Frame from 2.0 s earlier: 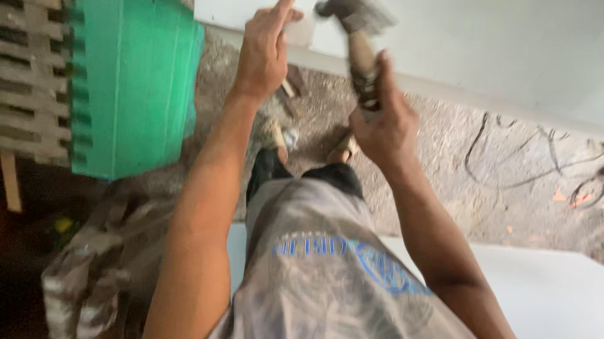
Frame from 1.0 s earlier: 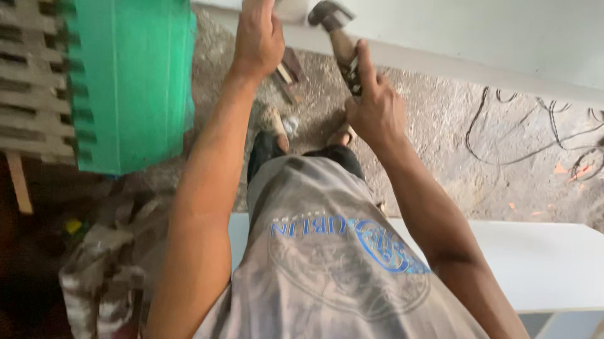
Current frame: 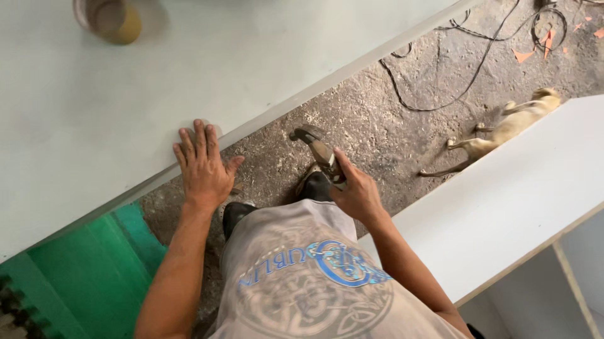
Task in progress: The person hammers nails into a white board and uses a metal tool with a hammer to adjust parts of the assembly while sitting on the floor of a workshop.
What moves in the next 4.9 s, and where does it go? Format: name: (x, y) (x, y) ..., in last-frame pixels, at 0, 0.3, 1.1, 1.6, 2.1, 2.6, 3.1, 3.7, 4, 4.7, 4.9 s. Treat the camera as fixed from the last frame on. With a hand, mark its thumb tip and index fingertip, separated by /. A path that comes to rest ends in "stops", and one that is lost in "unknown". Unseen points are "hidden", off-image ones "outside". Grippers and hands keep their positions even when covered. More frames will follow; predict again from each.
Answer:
claw hammer with taped wooden handle: (322, 153) (423, 126) (500, 52) (576, 8) outside outside outside outside outside outside outside
left hand: (241, 153)/(207, 124) (291, 120)/(267, 93) outside outside outside outside outside outside outside outside outside
right hand: (336, 185)/(340, 146) (424, 160)/(440, 121) (488, 85)/(518, 53) (573, 44)/(596, 4) outside outside outside outside outside outside outside

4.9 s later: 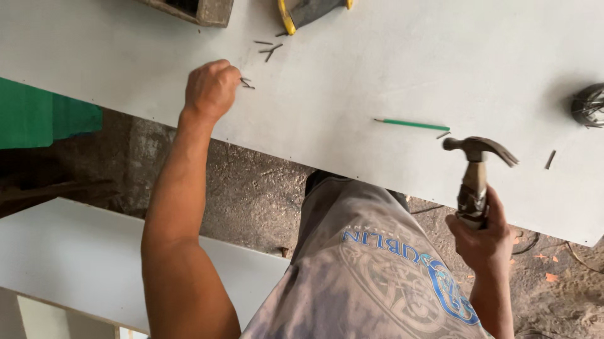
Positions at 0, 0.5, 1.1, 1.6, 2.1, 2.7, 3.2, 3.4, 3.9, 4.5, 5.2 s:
claw hammer with taped wooden handle: (475, 178) (469, 176) (572, 251) outside outside outside outside outside outside outside outside
bunch of small nails: (243, 83) (315, 83) (428, 82) outside outside hidden hidden hidden hidden hidden outside
clear bottle with red and blue label: hidden hidden hidden (597, 149) (597, 149) (603, 142) (590, 132) (600, 114) outside stops
left hand: (232, 76)/(233, 81) (228, 74)/(226, 77) (427, 83)/(424, 89) outside outside outside outside/(602, 143) outside/(601, 146) outside outside outside
right hand: (452, 216)/(483, 184) (444, 211)/(479, 183) (543, 276)/(580, 258) outside outside (583, 154)/(587, 154) (591, 142)/(597, 144) (602, 120)/outside outside outside outside

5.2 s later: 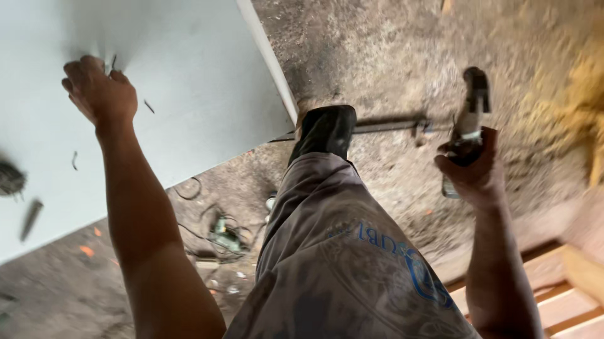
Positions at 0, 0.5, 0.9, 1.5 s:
claw hammer with taped wooden handle: (468, 124) outside outside (298, 45)
bunch of small nails: (111, 65) (98, 75) hidden hidden
left hand: (109, 81)/(102, 73) (136, 121)/(124, 105) (291, 144)/(286, 141) (323, 117)/(290, 126)
right hand: (438, 159)/(463, 137) (405, 41)/outside outside (338, 20)/(292, 23)

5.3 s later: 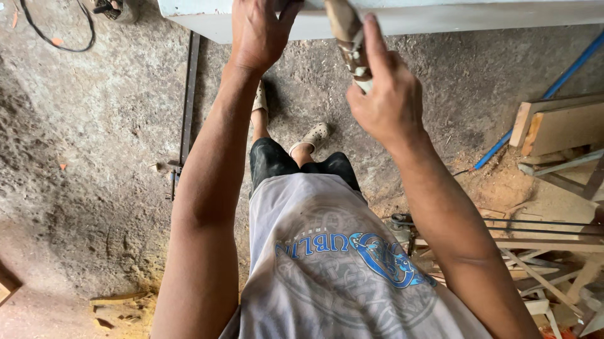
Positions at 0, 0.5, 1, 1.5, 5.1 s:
claw hammer with taped wooden handle: (347, 30) (368, 13) (365, 23) (346, 27) (492, 53)
right hand: (359, 70)/(381, 17) (374, 60)/outside (368, 61)/(393, 7) (363, 68)/(375, 7) (459, 102)/(509, 59)

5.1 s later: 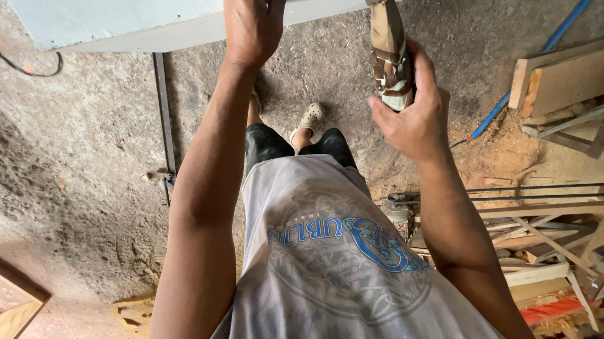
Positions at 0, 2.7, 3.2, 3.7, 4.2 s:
claw hammer with taped wooden handle: (389, 40) (336, 25) (366, 25) (332, 43) (414, 140)
right hand: (370, 95)/(404, 45) (354, 61)/(380, 16) (360, 79)/(385, 31) (349, 89)/(369, 32) (408, 173)/(432, 142)

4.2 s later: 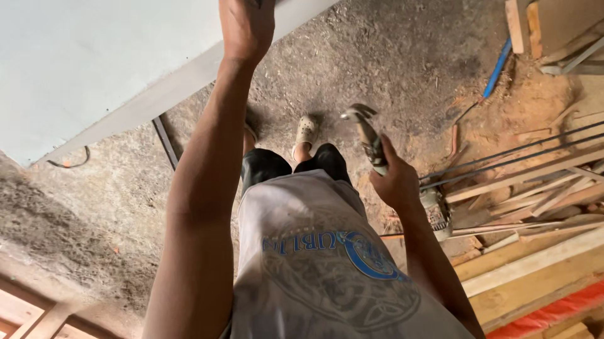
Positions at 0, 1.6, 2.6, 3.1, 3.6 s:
claw hammer with taped wooden handle: (369, 137) (354, 0) outside outside (323, 10)
right hand: (374, 170)/(387, 134) (349, 41)/outside (356, 35)/outside (353, 40)/outside (343, 57)/(358, 0)

